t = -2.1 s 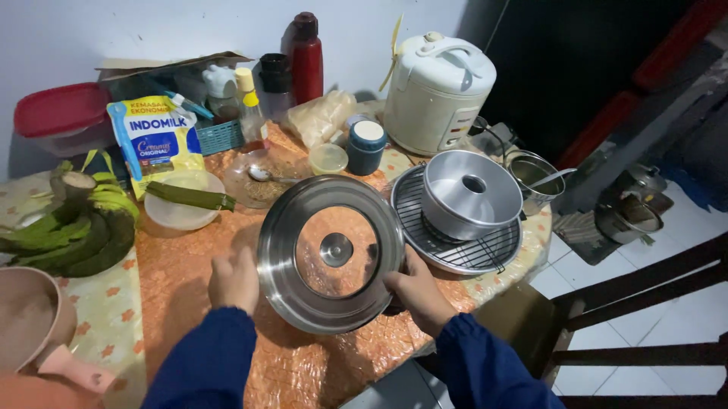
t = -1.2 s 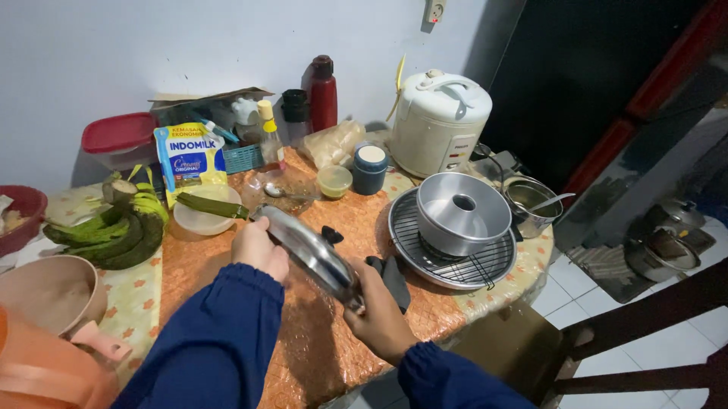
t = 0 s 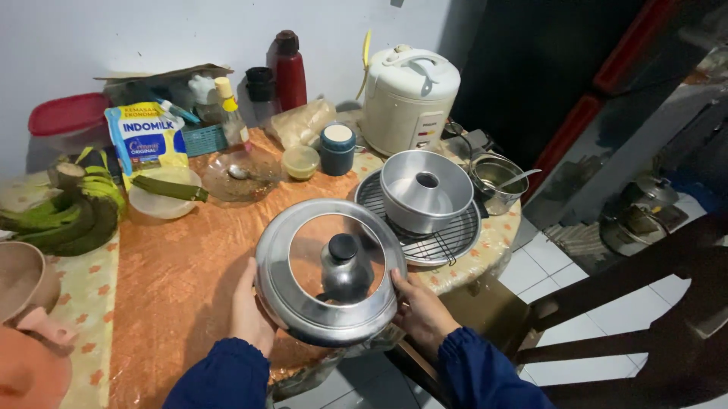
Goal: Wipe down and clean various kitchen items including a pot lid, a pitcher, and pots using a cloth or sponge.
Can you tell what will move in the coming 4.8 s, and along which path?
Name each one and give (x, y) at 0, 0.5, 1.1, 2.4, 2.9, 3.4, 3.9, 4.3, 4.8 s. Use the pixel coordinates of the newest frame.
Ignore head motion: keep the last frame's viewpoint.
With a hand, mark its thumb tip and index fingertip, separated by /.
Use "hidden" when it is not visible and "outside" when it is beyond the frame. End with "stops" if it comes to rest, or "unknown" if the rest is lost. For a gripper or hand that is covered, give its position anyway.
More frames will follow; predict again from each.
steel and glass pot lid with black knob: (330, 270) (325, 282) (291, 238) (294, 223) (293, 223) (246, 229) (245, 243) stops
orange plastic pitcher: (28, 373) (28, 373) (28, 373) (28, 373) (28, 373) (28, 373) (28, 373) (28, 373) outside
left hand: (249, 260)/(275, 258) (271, 289)/(270, 310) (244, 254)/(246, 269) (259, 230)/(250, 249) (257, 239)/(253, 251) (187, 277)/(170, 277) (65, 394)/(43, 401) outside outside
right hand: (397, 272)/(387, 271) (380, 282)/(375, 278) (337, 237)/(333, 238) (335, 243)/(356, 233) (331, 242)/(339, 230) (267, 272)/(277, 235) (151, 349)/(150, 296) (37, 396)/(48, 320) outside

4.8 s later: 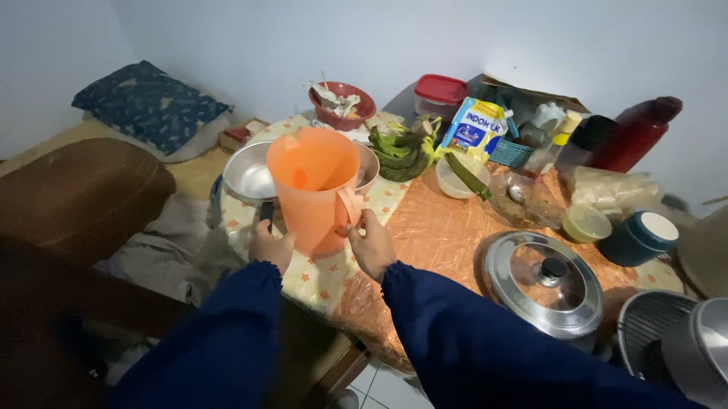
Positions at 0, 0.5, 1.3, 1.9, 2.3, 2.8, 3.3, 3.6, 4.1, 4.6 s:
orange plastic pitcher: (315, 191) (360, 233) (459, 240) (458, 239) (474, 235) (490, 238) (487, 244) (486, 243) (507, 257) (509, 260)
dark gray cloth: (582, 358) (582, 358) (582, 358) (582, 358) (582, 358) (582, 358) (582, 358) (584, 371) (594, 371) (574, 377)
left hand: (293, 235)/(266, 222) (356, 278)/(317, 235) (451, 276)/(401, 223) (459, 240)/(443, 255) (469, 232)/(459, 257) (481, 239)/(458, 259) (471, 263)/(425, 249) (465, 265)/(422, 240) (484, 282)/(487, 248) (486, 282)/(489, 248)
right hand: (348, 226)/(358, 214) (420, 260)/(421, 246) (512, 274)/(528, 260) (478, 288)/(521, 273) (541, 360)/(560, 339) (540, 397)/(556, 373) (541, 386)/(564, 359) (545, 383)/(561, 377) (556, 387)/(579, 364) (569, 394)/(569, 345)

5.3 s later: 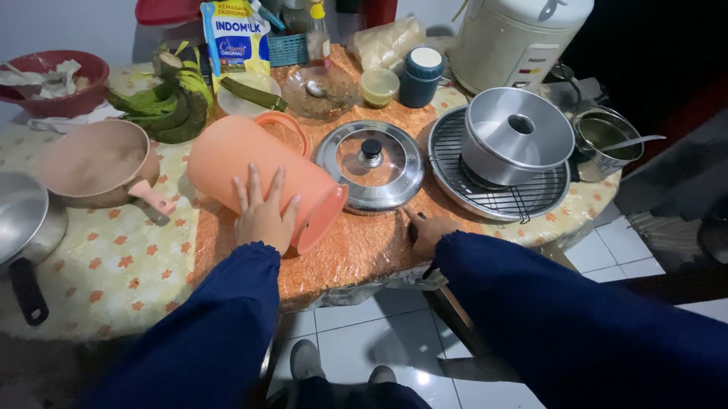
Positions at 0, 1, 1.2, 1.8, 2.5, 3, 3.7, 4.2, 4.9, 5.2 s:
orange plastic pitcher: (266, 180) (252, 182) (249, 182) (248, 181) (238, 154) (235, 162) (242, 149) (241, 147) (239, 151) (239, 164)
dark gray cloth: (416, 232) (311, 164) (283, 161) (300, 167) (304, 201) (297, 184) (301, 191) (295, 173) (302, 203) (299, 209)
left hand: (297, 201)/(281, 167) (266, 190)/(262, 164) (207, 164)/(187, 141) (200, 141)/(190, 136) (233, 179)/(226, 168) (250, 144)/(156, 95) (277, 148)/(178, 102) (277, 146)/(181, 100) (264, 132)/(168, 106) (177, 113)/(155, 107)
right hand: (419, 245)/(405, 203) (314, 167)/(311, 145) (298, 171)/(287, 147) (306, 171)/(304, 156) (308, 181)/(304, 180) (304, 162)/(297, 156) (297, 185)/(305, 167) (298, 164)/(300, 143) (301, 197)/(300, 179) (298, 203)/(305, 188)

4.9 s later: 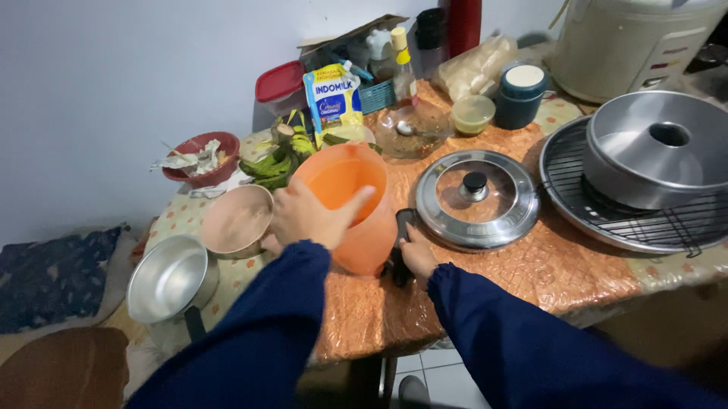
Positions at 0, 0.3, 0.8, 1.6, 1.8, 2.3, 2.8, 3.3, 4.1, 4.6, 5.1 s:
orange plastic pitcher: (347, 208) (342, 214) (338, 202) (341, 197) (336, 190) (347, 188) (344, 199) (347, 191) (349, 192) (343, 187) (353, 181)
dark gray cloth: (402, 245) (399, 251) (386, 193) (392, 231) (386, 193) (402, 216) (399, 244) (390, 216) (404, 241) (393, 198) (406, 211)
left hand: (368, 189)/(288, 176) (292, 176)/(274, 173) (283, 186)/(286, 186) (277, 172)/(291, 165) (279, 179)/(289, 175) (286, 175)/(294, 176) (300, 151)/(269, 158) (337, 155)/(307, 140) (292, 159)/(291, 167) (286, 165)/(288, 176) (299, 165)/(298, 175)
right hand: (400, 239)/(397, 221) (397, 245)/(402, 228) (391, 184)/(389, 165) (394, 223)/(399, 207) (386, 187)/(391, 167) (399, 213)/(405, 191) (395, 239)/(405, 219) (393, 210)/(398, 190) (398, 239)/(407, 219) (400, 197)/(397, 174) (410, 212)/(414, 189)

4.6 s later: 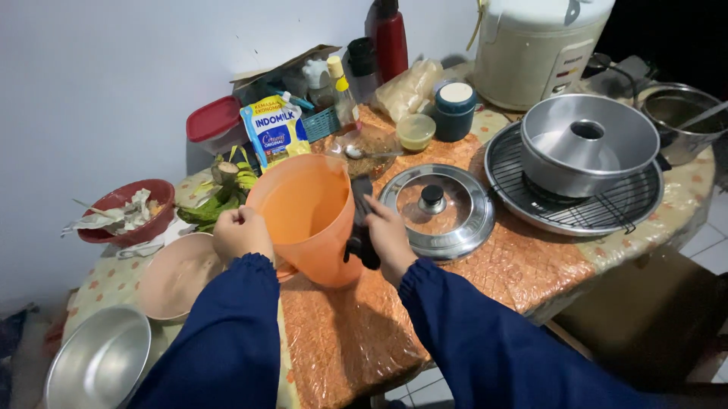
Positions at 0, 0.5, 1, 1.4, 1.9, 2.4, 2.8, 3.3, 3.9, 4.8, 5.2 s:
orange plastic pitcher: (308, 219) (318, 212) (316, 216) (318, 216) (309, 218) (309, 217) (299, 208) (303, 207) (294, 206) stops
dark gray cloth: (362, 223) (375, 232) (376, 254) (374, 254) (355, 198) (367, 263) (349, 199) (363, 256) (346, 212) (325, 225) (352, 254)
left hand: (245, 206)/(248, 217) (259, 205)/(259, 216) (255, 195)/(247, 215) (264, 190)/(268, 182) (253, 204)/(256, 200) (245, 202)/(253, 202) (255, 211)/(251, 208) (260, 188)/(253, 190) (243, 196)/(245, 193) (242, 206)/(240, 198) (241, 210)/(243, 204)
right hand: (368, 221)/(361, 198) (379, 233)/(379, 210) (369, 258)/(369, 234) (373, 257)/(371, 231) (359, 199)/(353, 171) (361, 272)/(369, 241) (351, 204)/(350, 171) (360, 256)/(363, 232) (353, 210)/(351, 189) (322, 235)/(337, 215) (358, 270)/(354, 251)

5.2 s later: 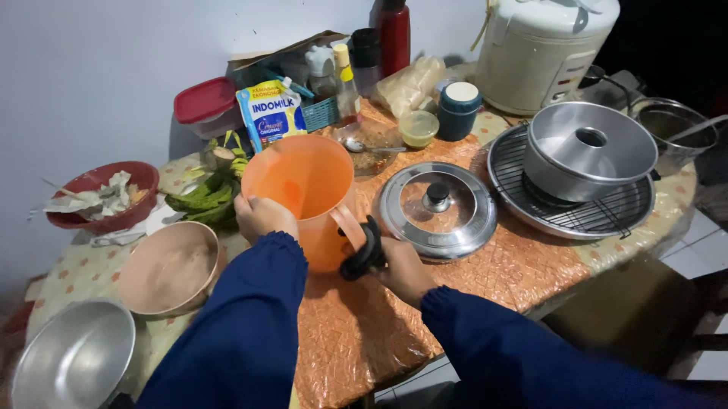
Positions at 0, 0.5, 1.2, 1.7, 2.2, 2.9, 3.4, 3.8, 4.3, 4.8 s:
orange plastic pitcher: (304, 200) (307, 200) (325, 218) (343, 241) (345, 249) (353, 231) (354, 235) (360, 242) (344, 238) (347, 235)
dark gray cloth: (364, 251) (374, 244) (403, 268) (430, 280) (408, 288) (401, 253) (391, 285) (414, 249) (394, 265) (398, 250)
left hand: (249, 197)/(249, 191) (251, 197)/(249, 188) (258, 215)/(263, 204) (280, 238)/(279, 221) (281, 245)/(280, 233) (302, 236)/(299, 220) (298, 248)/(300, 232) (322, 262)/(279, 246) (297, 259)/(298, 251) (324, 280)/(276, 270)
right hand: (369, 269)/(366, 248) (382, 262)/(375, 253) (404, 256)/(397, 258) (454, 237)/(422, 249) (419, 229)/(369, 242) (403, 316)/(390, 271) (385, 332)/(375, 306) (420, 290)/(407, 286) (394, 308)/(381, 297) (415, 291)/(377, 284)

